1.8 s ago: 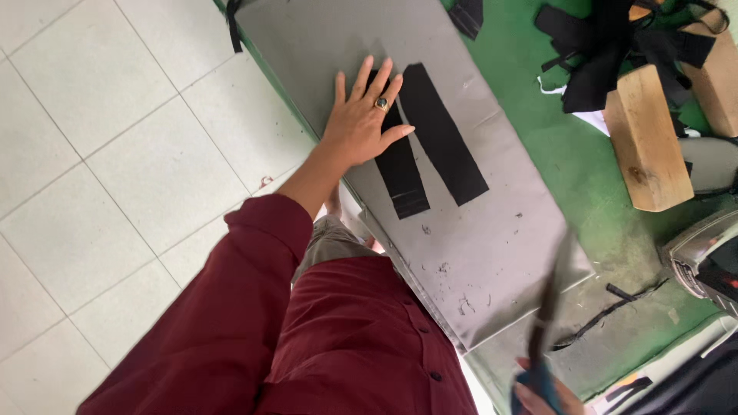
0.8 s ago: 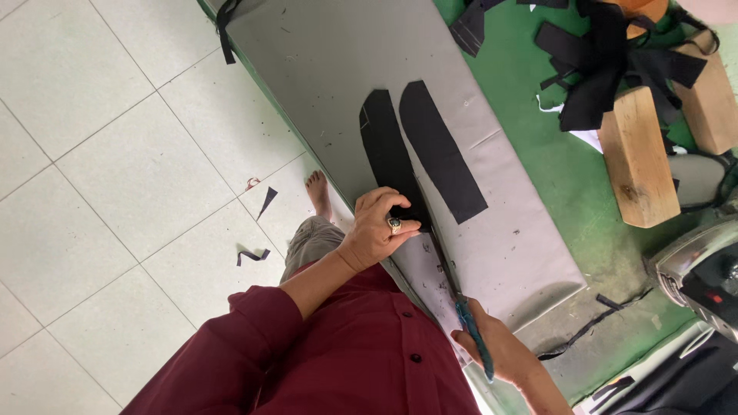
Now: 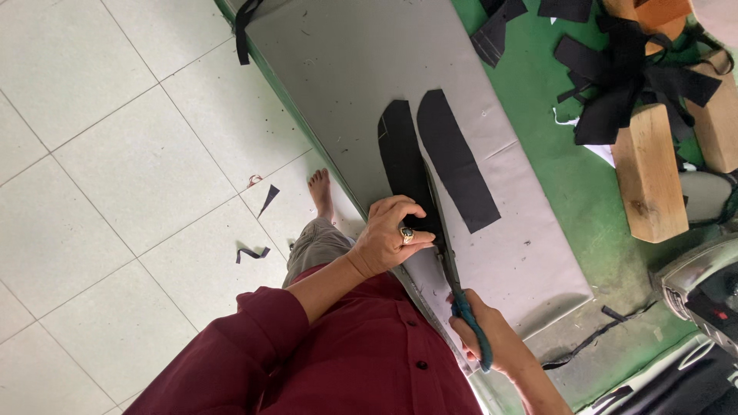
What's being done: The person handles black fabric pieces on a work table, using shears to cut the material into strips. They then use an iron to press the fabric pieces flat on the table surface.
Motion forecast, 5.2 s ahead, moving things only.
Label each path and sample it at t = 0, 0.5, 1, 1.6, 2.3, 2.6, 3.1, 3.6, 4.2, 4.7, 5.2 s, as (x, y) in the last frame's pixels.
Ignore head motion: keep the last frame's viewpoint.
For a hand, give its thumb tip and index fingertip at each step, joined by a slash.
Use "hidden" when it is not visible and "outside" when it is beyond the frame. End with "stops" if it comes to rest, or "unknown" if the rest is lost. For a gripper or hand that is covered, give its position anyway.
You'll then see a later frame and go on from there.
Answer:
tailor's shears with blue handles: (450, 267) (443, 250) (436, 245) (483, 246) (525, 264) (523, 285) (504, 308) (495, 290) (490, 272) (488, 266) (480, 266)
curved black fabric piece: (455, 161) (455, 161) (455, 161) (455, 161) (455, 161) (452, 155) (454, 176) (454, 179) (453, 183) (456, 185) (459, 190)
left hand: (432, 240)/(436, 238) (429, 244)/(432, 240) (426, 247)/(429, 240) (416, 197)/(412, 136) (439, 169)/(434, 166) (481, 214)/(472, 219) (468, 246)/(472, 246) (469, 246)/(472, 247) (469, 251)/(474, 252) (473, 254)/(479, 256) (476, 257)/(480, 258)
right hand: (452, 317)/(447, 308) (443, 299)/(437, 290) (433, 286)/(432, 282) (464, 306)/(465, 288) (498, 314)/(508, 312) (508, 341)/(502, 326) (508, 369)/(494, 343) (499, 350)/(504, 345) (491, 326)/(485, 316) (485, 310)/(477, 299) (471, 297)/(466, 289)

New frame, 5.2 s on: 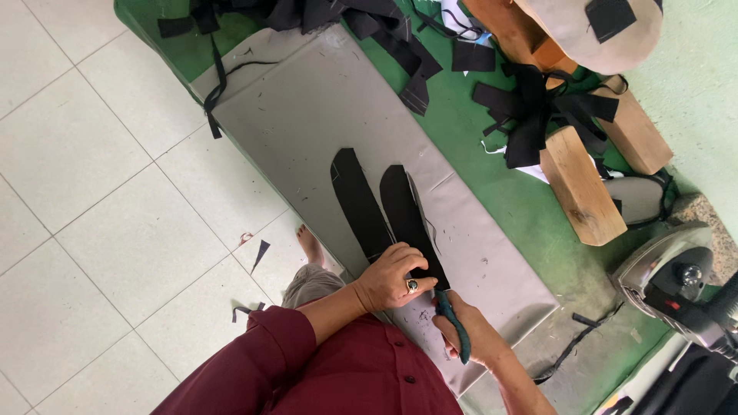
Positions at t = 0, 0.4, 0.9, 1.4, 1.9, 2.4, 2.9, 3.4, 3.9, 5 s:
tailor's shears with blue handles: (441, 288) (478, 261) (493, 262) (493, 262) (493, 262) (493, 262) (493, 262) (491, 260) (521, 285) (521, 285)
curved black fabric piece: (407, 221) (415, 234) (468, 322) (362, 201) (363, 198) (410, 217) (528, 224) stops
curved black fabric strip: hidden hidden hidden hidden hidden hidden (534, 124) (539, 132) (390, 97) (333, 163)
left hand: (433, 279)/(435, 279) (399, 204)/(393, 202) (451, 325)/(493, 312) (348, 159)/(348, 150) (350, 197)/(377, 186) (369, 173)/(383, 152) (499, 157)/(512, 152) (516, 129)/(524, 124) (372, 97)/(378, 82) (338, 173)/(355, 162)
right hand: (437, 319)/(433, 312) (457, 294)/(483, 294) (446, 324)/(453, 320) (375, 234)/(387, 229) (345, 222)/(388, 189) (443, 248)/(443, 255) (562, 251)/(559, 262) (476, 267)/(505, 258) (470, 263)/(483, 260) (394, 135)/(435, 100)

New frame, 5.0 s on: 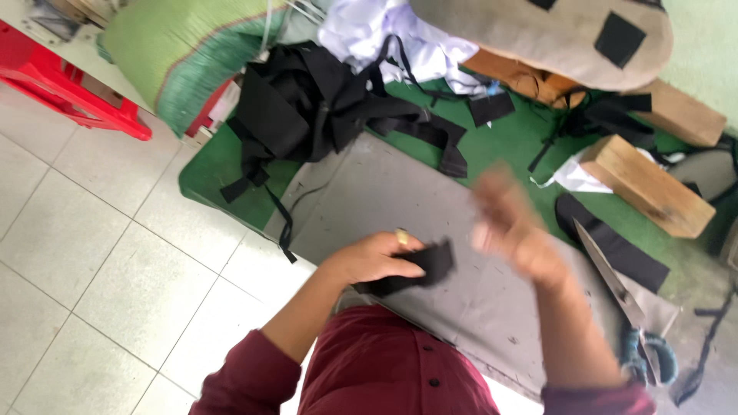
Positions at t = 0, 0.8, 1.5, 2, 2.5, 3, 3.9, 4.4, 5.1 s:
curved black fabric strip: (415, 267) (470, 280) (481, 283) (520, 276) (502, 246) (495, 236) (479, 224) (479, 224) (474, 238)
curved black fabric strip: hidden hidden hidden (467, 277) (467, 277) (467, 277) (497, 285) (506, 239) (471, 237)
left hand: (420, 272)/(429, 253) (419, 257)/(415, 250) (439, 265)/(439, 263) (499, 289)/(521, 259) (445, 217)/(437, 211) (441, 206)/(438, 189) (499, 286)/(517, 253) (456, 210)/(453, 202) (436, 207)/(427, 194)
right hand: (466, 229)/(482, 173) (518, 305)/(522, 309) (528, 308)/(540, 301) (529, 279)/(534, 272) (563, 263)/(558, 269) (546, 259)/(550, 259) (530, 304)/(548, 286) (572, 267)/(589, 259) (518, 272)/(533, 269)

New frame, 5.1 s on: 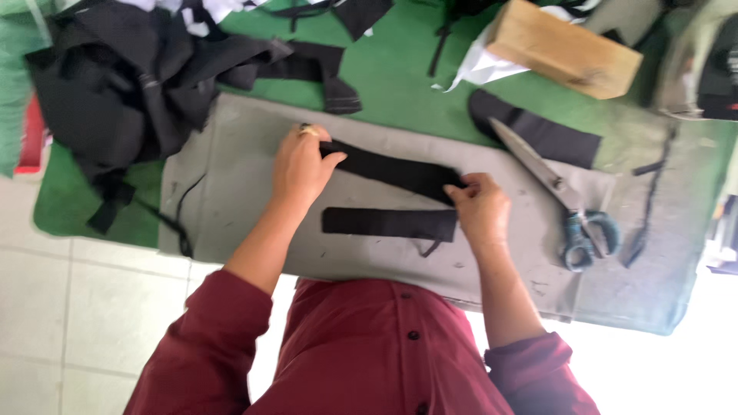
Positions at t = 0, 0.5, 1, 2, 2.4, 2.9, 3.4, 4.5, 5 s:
curved black fabric piece: (539, 131) (539, 131) (524, 136) (444, 172) (450, 149) (409, 114) stops
curved black fabric strip: (392, 173) (438, 154) (450, 174) hidden hidden hidden hidden hidden hidden
curved black fabric strip: (392, 171) (438, 152) (450, 171) hidden hidden hidden hidden hidden hidden
straight black fabric strip: (389, 222) (389, 222) (389, 222) (389, 222) (389, 222) (389, 222) (386, 224) (392, 260) (397, 233)
left hand: (339, 154)/(324, 143) (377, 141)/(369, 136) (401, 133)/(398, 115) (392, 164)/(379, 140) (393, 136)/(387, 128) (345, 182)/(346, 181) (332, 225)/(320, 209) (336, 256)/(336, 249) (337, 226)/(328, 215)
right hand: (451, 190)/(465, 182) (502, 175)/(519, 154) (567, 153)/(593, 160) (485, 192)/(515, 184) (493, 160)/(505, 164) (460, 189)/(468, 189) (507, 262)/(507, 261) (432, 274)/(436, 268) (454, 241)/(460, 237)

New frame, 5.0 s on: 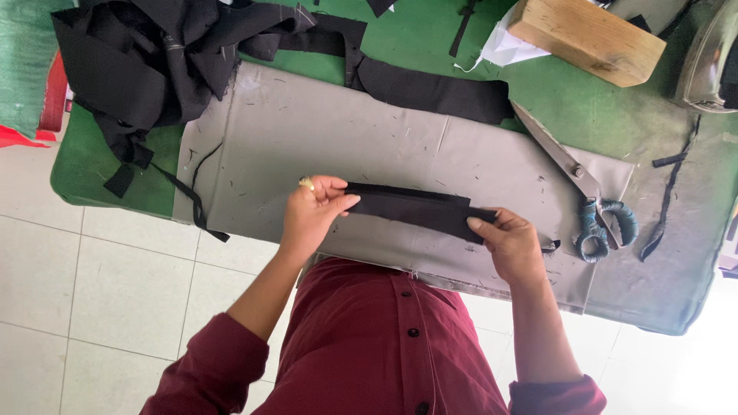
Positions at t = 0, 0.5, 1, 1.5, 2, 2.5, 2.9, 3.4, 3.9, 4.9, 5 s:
curved black fabric piece: (434, 92) (434, 92) (434, 92) (440, 78) hidden hidden hidden hidden hidden hidden hidden
straight black fabric strip: (413, 211) (422, 105) (420, 105) (434, 96) (465, 100) (486, 134) (458, 4) outside outside stops
straight black fabric strip: (409, 191) (409, 191) (415, 188) (434, 102) (465, 106) (491, 141) (458, 13) outside outside stops
heap of black fabric offcuts: (150, 58) (150, 58) (150, 58) (150, 58) (150, 58) (150, 58) (150, 58) (150, 58) (150, 58) (244, 86) (252, 83)
left hand: (354, 198)/(346, 187) (365, 115)/(352, 93) (356, 188)/(346, 173) (381, 104)/(375, 66) (441, 121)/(445, 99) (462, 168)/(459, 154) (401, 13)/(389, 15) outside (365, 126)/(366, 130) (175, 76)/(106, 75) (164, 69)/(151, 72)
right hand: (470, 222)/(476, 218) (493, 142)/(506, 132) (465, 204)/(479, 194) (477, 122)/(503, 89) (445, 143)/(428, 150) (525, 119)/(522, 108) outside outside (433, 111)/(433, 99) (438, 199)/(419, 173) (405, 185)/(424, 152)

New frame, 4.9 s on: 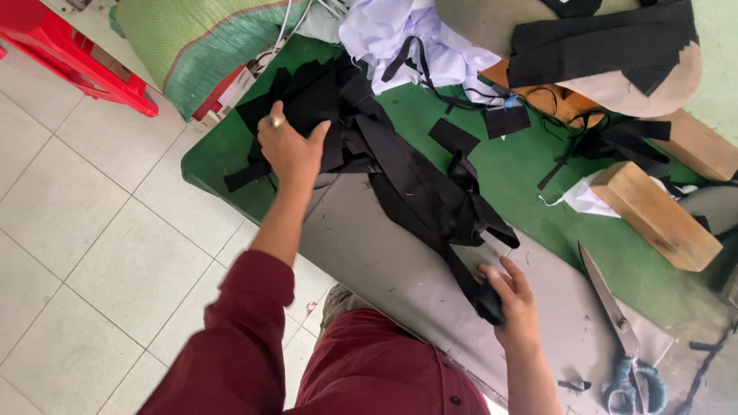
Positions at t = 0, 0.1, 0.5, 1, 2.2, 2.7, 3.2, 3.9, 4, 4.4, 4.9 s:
heap of black fabric offcuts: (363, 144) (367, 143) (397, 184) (404, 192) (434, 197) (436, 197) (415, 184) (406, 185) (412, 187) (435, 210) (421, 213)
left hand: (325, 122)/(278, 104) (320, 114)/(308, 112) (446, 296)/(460, 284) (344, 198)/(317, 163) (181, 143)/(220, 133) (434, 234)/(423, 186) (358, 142)/(323, 130) (322, 145)/(308, 129) (338, 158)/(311, 154) (405, 262)/(411, 239) (351, 208)/(346, 191)
right hand: (491, 299)/(485, 271) (466, 275)/(488, 252) (570, 253)/(584, 247) (465, 294)/(491, 282) (642, 353)/(645, 400) outside/(687, 396) outside/(624, 400) (564, 369)/(566, 369) (557, 375)/(558, 384) (495, 320)/(503, 324) (524, 292)/(534, 290)

